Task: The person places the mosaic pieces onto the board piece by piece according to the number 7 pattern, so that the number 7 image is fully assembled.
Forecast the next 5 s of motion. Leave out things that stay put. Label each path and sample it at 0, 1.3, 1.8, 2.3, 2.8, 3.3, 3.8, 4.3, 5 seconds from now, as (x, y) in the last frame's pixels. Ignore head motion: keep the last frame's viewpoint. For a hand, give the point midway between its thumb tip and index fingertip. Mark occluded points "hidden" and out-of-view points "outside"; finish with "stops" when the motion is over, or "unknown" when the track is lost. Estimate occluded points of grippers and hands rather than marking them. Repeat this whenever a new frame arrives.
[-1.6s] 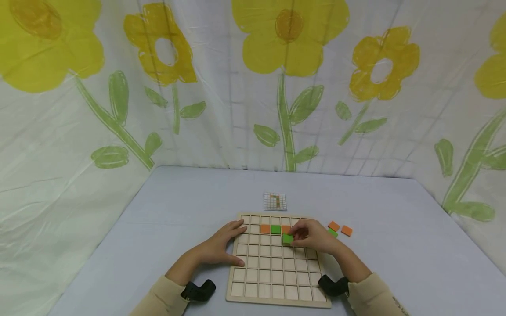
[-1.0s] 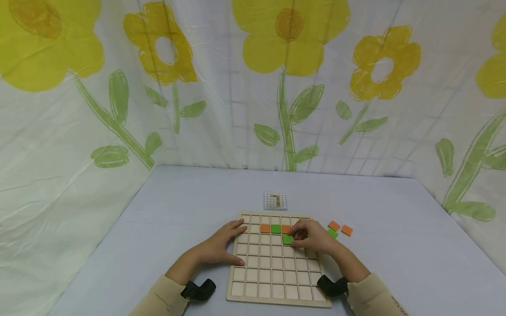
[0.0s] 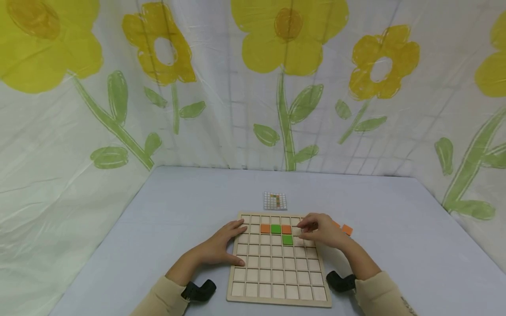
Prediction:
orange square mosaic tile: (348, 230) (348, 230) (347, 230) (347, 229) (348, 228) (342, 226) (332, 225) (319, 228) (302, 237)
right hand: (295, 233) (344, 227) (346, 231) (346, 232) (347, 231) (340, 229) (330, 227) (317, 230) (300, 240)

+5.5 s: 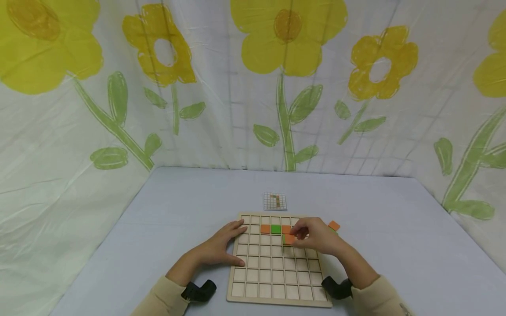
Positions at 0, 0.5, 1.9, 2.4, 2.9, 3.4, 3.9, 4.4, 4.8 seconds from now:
orange square mosaic tile: (289, 239) (286, 243) (288, 251) stops
right hand: (289, 241) (285, 245) (286, 253) (297, 239) (316, 231) (328, 231) (331, 235) stops

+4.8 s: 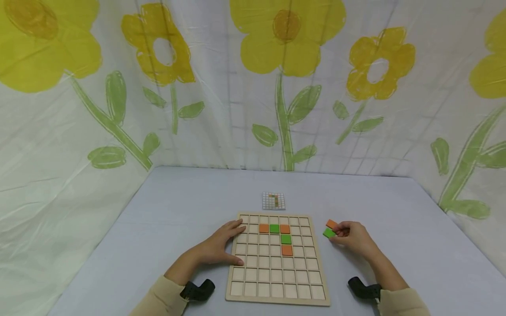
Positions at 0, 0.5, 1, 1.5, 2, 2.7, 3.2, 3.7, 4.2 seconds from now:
green square mosaic tile: (329, 233) (326, 231) (314, 235) (301, 245) (291, 254) (288, 261) stops
right hand: (329, 237) (327, 235) (315, 238) (301, 247) (290, 255) (287, 263) (287, 263) (287, 263) (304, 236)

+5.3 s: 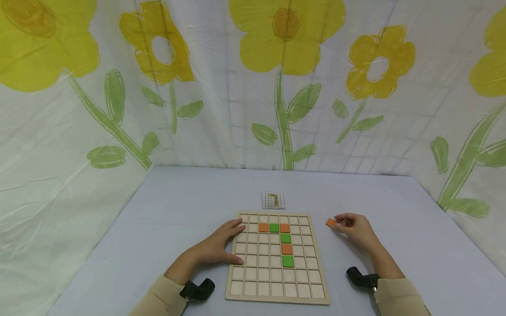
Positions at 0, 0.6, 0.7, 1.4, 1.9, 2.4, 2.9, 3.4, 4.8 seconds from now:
orange square mosaic tile: (331, 223) (331, 222) (331, 222) (330, 220) (321, 225) (307, 235) (296, 249) (290, 261) hidden
right hand: (331, 224) (331, 226) (331, 226) (330, 223) (320, 226) (306, 237) (295, 250) (289, 262) unknown

